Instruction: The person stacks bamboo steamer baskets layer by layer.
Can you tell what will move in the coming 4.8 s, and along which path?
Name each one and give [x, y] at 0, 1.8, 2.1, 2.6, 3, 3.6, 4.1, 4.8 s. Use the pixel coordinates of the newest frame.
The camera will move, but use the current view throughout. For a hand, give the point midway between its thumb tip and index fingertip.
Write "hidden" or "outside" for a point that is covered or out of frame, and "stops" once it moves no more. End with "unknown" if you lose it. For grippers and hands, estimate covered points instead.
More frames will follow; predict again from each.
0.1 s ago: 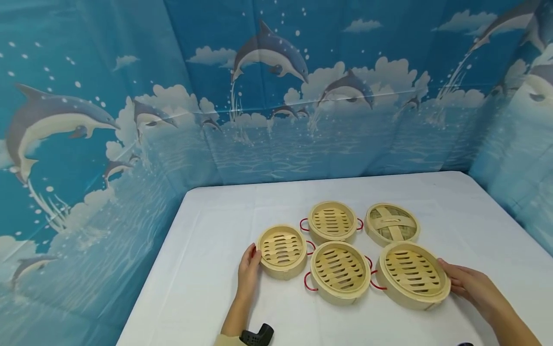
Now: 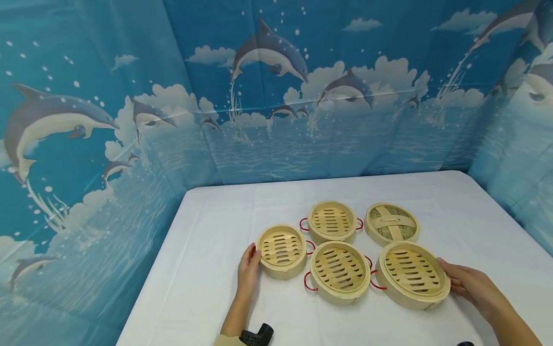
bamboo steamer basket with red handles: [413, 274] hidden [360, 235] [317, 229] [299, 231] [292, 236] [287, 238] [282, 239]

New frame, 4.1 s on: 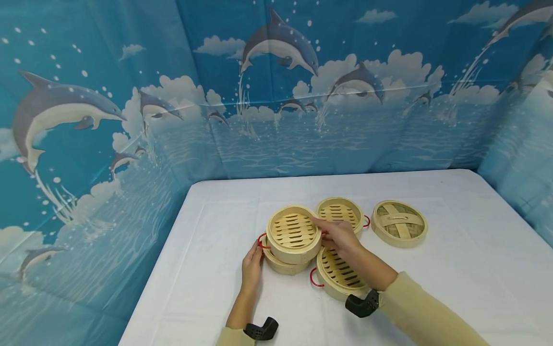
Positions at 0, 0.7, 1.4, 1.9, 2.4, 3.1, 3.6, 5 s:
right hand: [322, 222] [317, 224] [316, 226] [316, 226] [316, 226] [315, 226] [330, 226] [389, 252]

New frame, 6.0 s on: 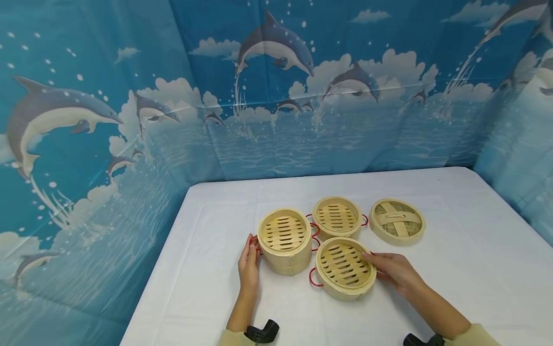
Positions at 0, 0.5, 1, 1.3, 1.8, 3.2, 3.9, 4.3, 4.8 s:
bamboo steamer basket with red handles: [346, 267] [345, 267] [354, 258] [356, 245] [327, 223] [283, 219] stops
right hand: [373, 256] [371, 257] [382, 249] [385, 233] [356, 210] [315, 209] [313, 212] stops

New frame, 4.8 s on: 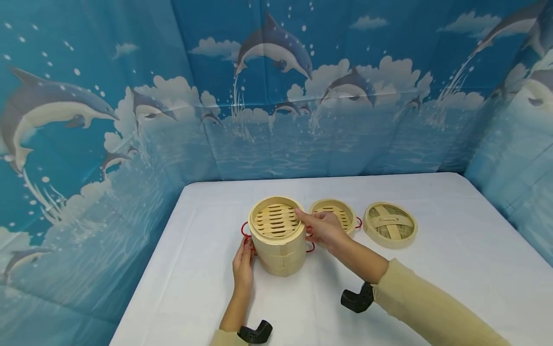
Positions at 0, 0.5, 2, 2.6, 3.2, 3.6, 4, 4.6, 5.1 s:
bamboo steamer basket with red handles: [334, 214] [334, 214] [334, 214] [333, 221] [332, 221] [331, 220] [332, 221] [339, 201] [328, 188]
right hand: [309, 215] [310, 215] [367, 223] [362, 223] [364, 221] [362, 221] [356, 223] [366, 206] [359, 190]

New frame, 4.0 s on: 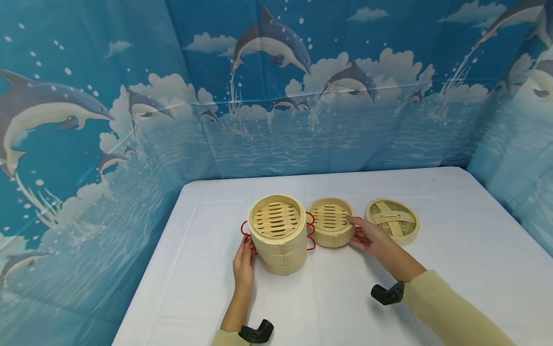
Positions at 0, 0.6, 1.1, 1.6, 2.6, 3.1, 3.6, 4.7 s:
bamboo steamer basket with red handles: [331, 221] [338, 201] [326, 188] [321, 182] [292, 195] [285, 203] [280, 206] [276, 208]
right hand: [357, 220] [367, 203] [360, 188] [355, 183] [327, 194] [320, 200] [314, 202] [310, 202]

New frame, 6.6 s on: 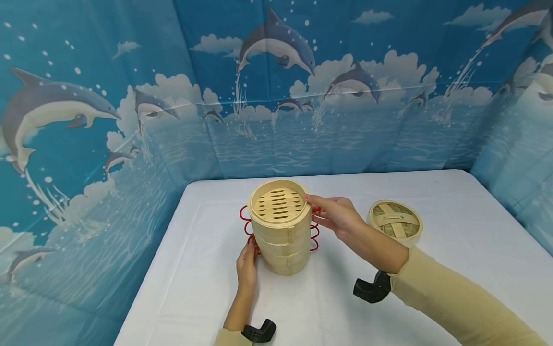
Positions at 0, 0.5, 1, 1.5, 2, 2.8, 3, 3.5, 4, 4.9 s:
woven bamboo steamer lid: [395, 222] [395, 222] [395, 222] [395, 222] [395, 222] [395, 222] [395, 222] [395, 222] [394, 220] [375, 186]
right hand: [318, 199] [319, 200] [318, 203] [318, 204] [316, 203] [352, 206] [373, 209] [401, 219] [402, 218] [377, 182]

